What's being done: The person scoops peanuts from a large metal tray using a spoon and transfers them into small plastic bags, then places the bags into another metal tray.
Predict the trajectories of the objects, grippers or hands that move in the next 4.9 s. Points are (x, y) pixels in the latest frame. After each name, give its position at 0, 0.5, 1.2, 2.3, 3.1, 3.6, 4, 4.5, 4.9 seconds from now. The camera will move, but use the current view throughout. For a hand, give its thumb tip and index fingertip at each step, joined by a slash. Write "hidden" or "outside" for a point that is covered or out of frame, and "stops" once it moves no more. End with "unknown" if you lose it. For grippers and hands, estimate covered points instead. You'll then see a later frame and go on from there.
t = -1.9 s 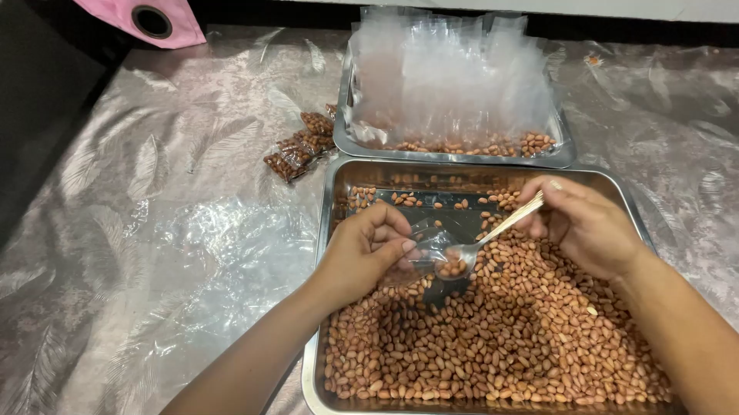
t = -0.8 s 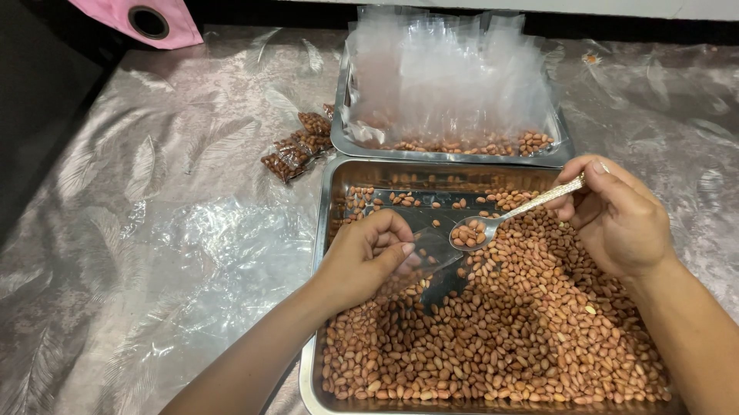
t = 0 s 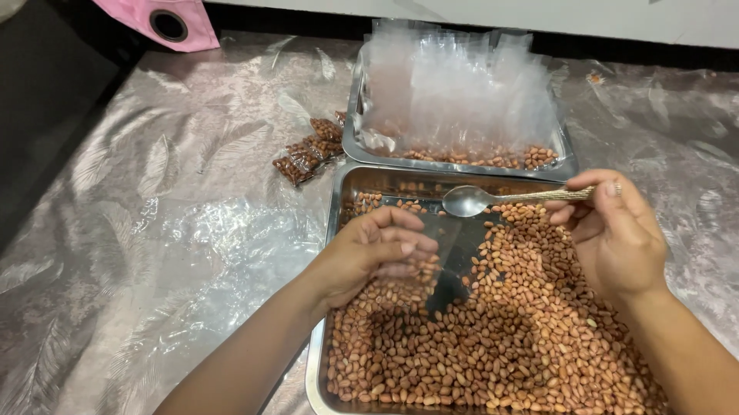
metal spoon: (515, 198) (455, 284) (458, 285) (458, 285) (438, 280) (472, 248) (461, 286) (450, 275) (477, 271)
small clear plastic bag: (413, 272) (433, 258) (514, 179) (512, 148) hidden hidden hidden hidden hidden
small clear plastic bag: hidden hidden hidden hidden hidden (300, 194) (399, 246) (413, 262) (411, 264)
left hand: (415, 247)/(423, 230) (415, 257)/(420, 250) (430, 255)/(427, 240) (421, 269)/(423, 271) (296, 259)/(309, 231) (283, 192)/(288, 192) (374, 233)/(391, 190) (401, 251)/(414, 223) (402, 248)/(404, 233)
right hand: (604, 183)/(575, 181) (483, 274)/(489, 292) (541, 175)/(528, 184) (508, 171)/(519, 161) (465, 292)/(464, 282) (501, 253)/(499, 254) (480, 284)/(487, 292) (483, 248)/(465, 258) (521, 215)/(504, 232)

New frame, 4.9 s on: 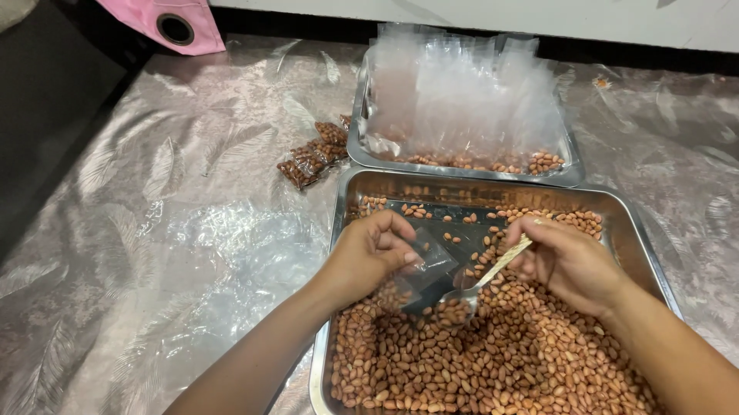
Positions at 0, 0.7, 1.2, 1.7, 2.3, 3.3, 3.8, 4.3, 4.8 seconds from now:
metal spoon: (485, 279) (506, 236) (489, 241) (474, 258) (459, 302) stops
small clear plastic bag: (418, 271) (421, 279) (422, 280) (418, 247) (429, 257) (461, 234) (456, 143) (437, 145) (431, 145)
left hand: (410, 255)/(411, 239) (414, 258)/(417, 245) (414, 275)/(425, 245) (399, 238)/(398, 218) (410, 245)/(411, 218) (454, 289)/(435, 234) (439, 285)/(436, 266) stops
right hand: (530, 222)/(512, 239) (582, 197)/(554, 205) (557, 240)/(531, 232) (520, 242)/(499, 235) (481, 287)/(468, 273) (481, 260)/(476, 251) (469, 160)/(464, 157) (443, 163)/(449, 162) (437, 163)/(443, 172)

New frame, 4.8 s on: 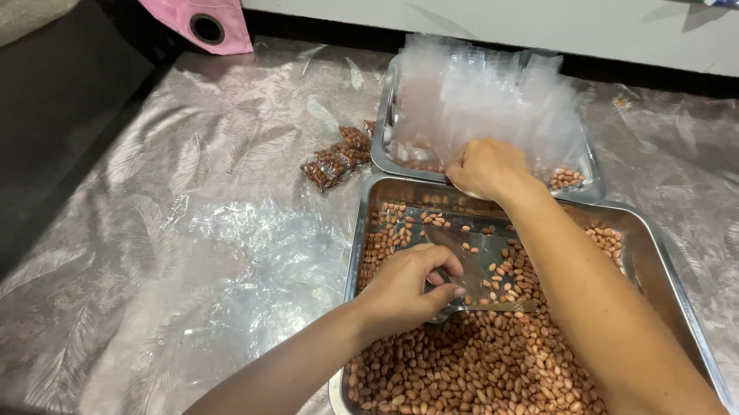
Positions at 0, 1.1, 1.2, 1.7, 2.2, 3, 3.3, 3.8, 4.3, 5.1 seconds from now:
metal spoon: (479, 308) (482, 302) (480, 302) (506, 261) (495, 299) (533, 259) (524, 256) (546, 232) (475, 299) (483, 297)
small clear plastic bag: hidden (333, 228) (369, 244) (437, 294) (440, 299) (439, 305) (438, 303) (438, 285) (448, 273) (480, 287)
left hand: (454, 292)/(458, 277) (330, 229)/(332, 228) (356, 222)/(358, 223) (438, 282)/(442, 265) (439, 291)/(445, 272) (440, 293)/(448, 278) (442, 290)/(450, 273) (432, 279)/(448, 254) (442, 256)/(438, 249) (471, 305)/(465, 308)
right hand: (459, 171)/(464, 180) (516, 305)/(517, 306) (515, 301)/(518, 305) (559, 221)/(537, 229) (521, 244)/(507, 264) (594, 208)/(574, 225) (589, 215)/(569, 229) (646, 213)/(620, 224) (516, 255)/(503, 272) (478, 320)/(473, 309)

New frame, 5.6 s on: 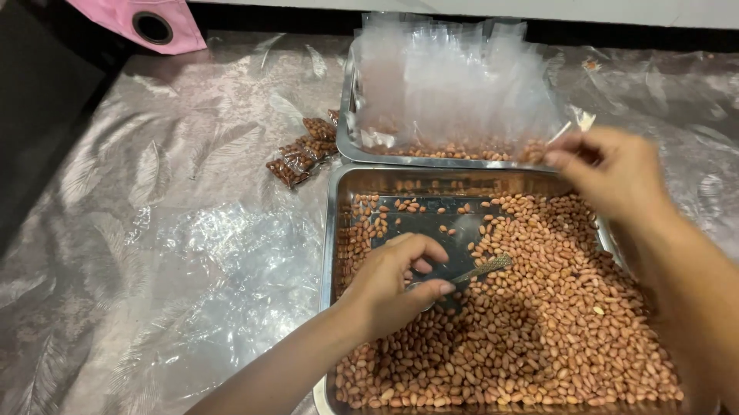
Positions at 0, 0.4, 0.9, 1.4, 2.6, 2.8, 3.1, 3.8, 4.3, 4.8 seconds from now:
metal spoon: (460, 279) (460, 279) (460, 279) (460, 279) (467, 266) (461, 300) (465, 305) (471, 277) (506, 249) (500, 245)
small clear plastic bag: hidden hidden hidden hidden hidden (288, 210) (334, 209) (404, 271) stops
left hand: (442, 290)/(443, 269) (444, 292)/(446, 282) (436, 295)/(439, 288) (291, 246)/(320, 213) (283, 233)/(288, 234) (269, 215)/(282, 213) (314, 196)/(314, 166) (391, 266)/(403, 265) (392, 268)/(398, 260) (395, 274)/(398, 258)
right hand: (562, 161)/(557, 157) (545, 154)/(548, 149) (548, 160)/(547, 156) (555, 182)/(568, 133) (485, 262)/(482, 259) (476, 289)/(474, 292) (480, 290)/(465, 276) (516, 211)/(499, 238) (577, 184)/(566, 213) (578, 185)/(561, 214)

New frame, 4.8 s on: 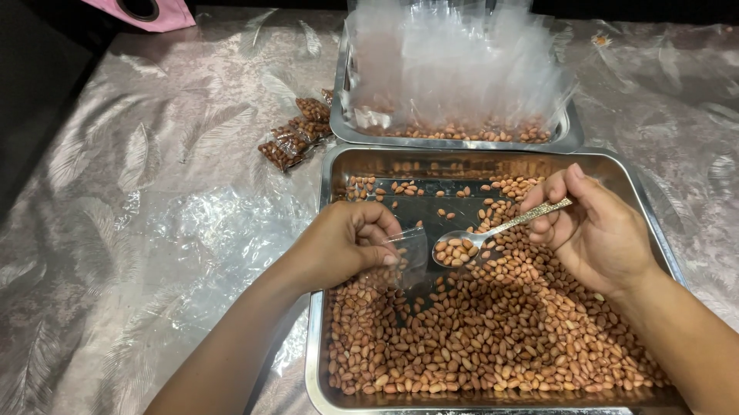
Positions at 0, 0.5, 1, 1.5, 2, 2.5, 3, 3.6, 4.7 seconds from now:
metal spoon: (499, 229) (496, 240) (499, 235) (488, 240) (490, 223) (463, 278) stops
small clear plastic bag: (397, 261) (399, 260) (403, 258) (422, 278) (414, 240) (416, 241) (435, 236) (455, 115) (421, 116)
left hand: (392, 260)/(395, 244) (390, 259)/(395, 245) (391, 254)/(395, 245) (417, 285)/(434, 241) (412, 238)/(411, 230) (414, 242)/(413, 235) (436, 270)/(432, 250) (426, 250)/(413, 213) (416, 255)/(418, 239)
right hand: (580, 166)/(562, 196) (573, 176)/(559, 204) (576, 176)/(560, 202) (562, 237)/(539, 239) (557, 176)/(531, 189) (488, 261)/(493, 271) (444, 257)/(435, 259) (470, 135)/(470, 126) (421, 141)/(421, 140)

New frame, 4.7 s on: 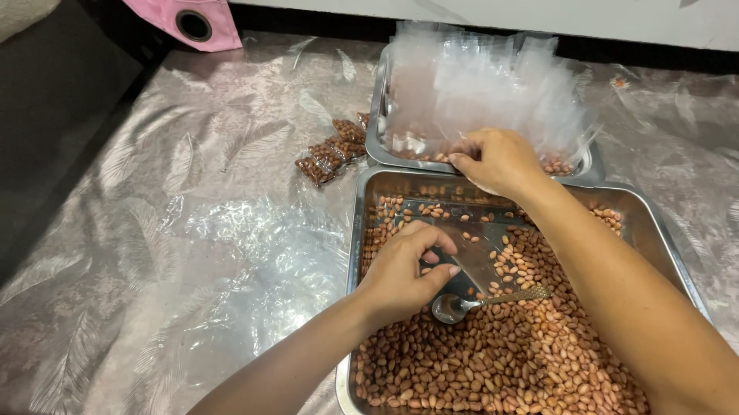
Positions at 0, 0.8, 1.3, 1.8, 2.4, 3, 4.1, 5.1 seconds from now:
metal spoon: (491, 301) (491, 301) (482, 300) (486, 268) (515, 271) (551, 249) (563, 225) hidden
small clear plastic bag: hidden hidden (324, 234) (429, 277) (448, 296) (449, 293) (440, 284) (474, 291)
left hand: (448, 271)/(451, 255) (323, 238)/(337, 224) (314, 232)/(315, 232) (427, 248)/(434, 225) (450, 291)/(458, 268) (447, 287)/(452, 267) (445, 275)/(452, 258) (473, 278)/(477, 271)
right hand: (456, 162)/(455, 161) (512, 219)/(509, 187) (511, 301)/(517, 300) (528, 219)/(508, 227) (548, 211)/(527, 228) (610, 182)/(591, 201) (679, 211)/(645, 219) (469, 310)/(464, 301)

